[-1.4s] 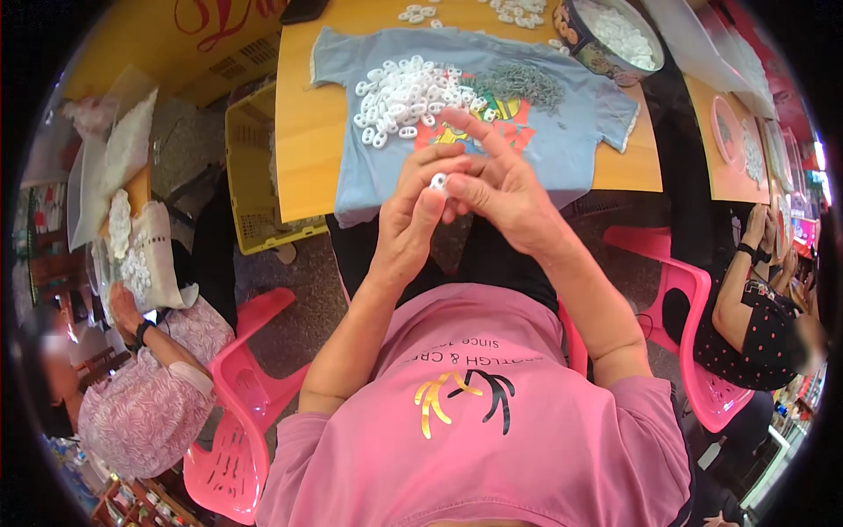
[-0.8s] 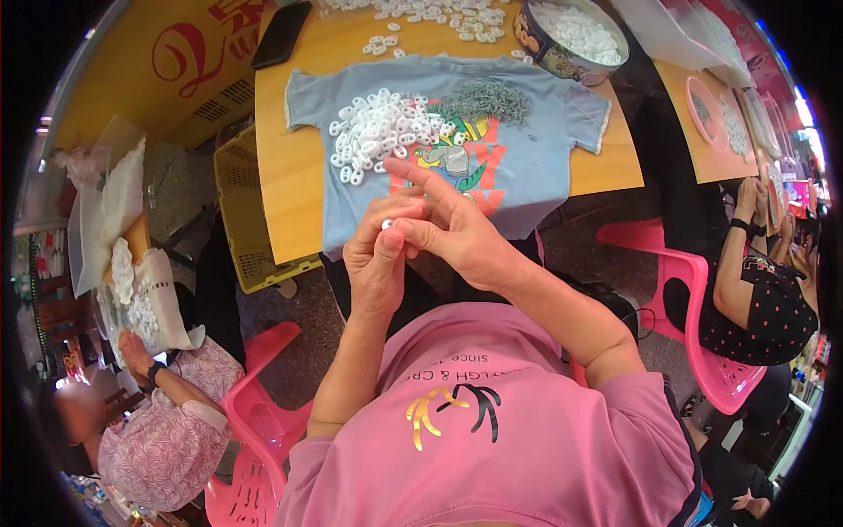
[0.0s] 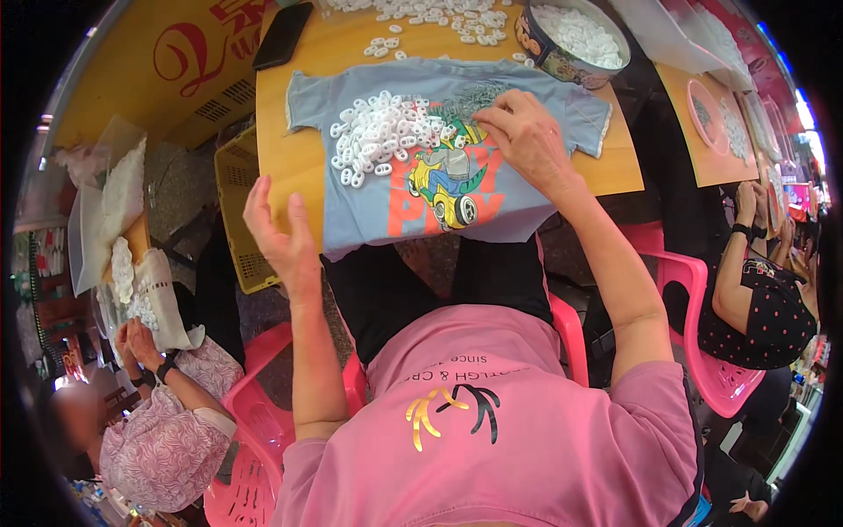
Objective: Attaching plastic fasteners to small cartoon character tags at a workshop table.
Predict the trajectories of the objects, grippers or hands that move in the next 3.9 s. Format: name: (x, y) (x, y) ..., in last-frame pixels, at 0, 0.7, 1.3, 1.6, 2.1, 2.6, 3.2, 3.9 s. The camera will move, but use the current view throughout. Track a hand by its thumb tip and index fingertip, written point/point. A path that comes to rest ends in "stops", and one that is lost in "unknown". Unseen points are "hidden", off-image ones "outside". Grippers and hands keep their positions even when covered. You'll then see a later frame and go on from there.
small grey fastener: hidden hidden (486, 120) (490, 123) (485, 138) (492, 132) (495, 132) (483, 139)
left hand: (292, 197)/(266, 179) (357, 221)/(340, 197) (402, 229)/(398, 214) (431, 173)/(434, 159) (450, 139)/(452, 135) (451, 140)/(449, 129) (453, 140)/(451, 130) (474, 140)/(466, 138)
right hand: (491, 124)/(488, 118) (481, 118)/(482, 115) (492, 122)/(496, 118) (498, 127)/(493, 115) (497, 141)/(489, 131) (504, 139)/(495, 129) (505, 140)/(497, 130) (495, 145)/(485, 135)

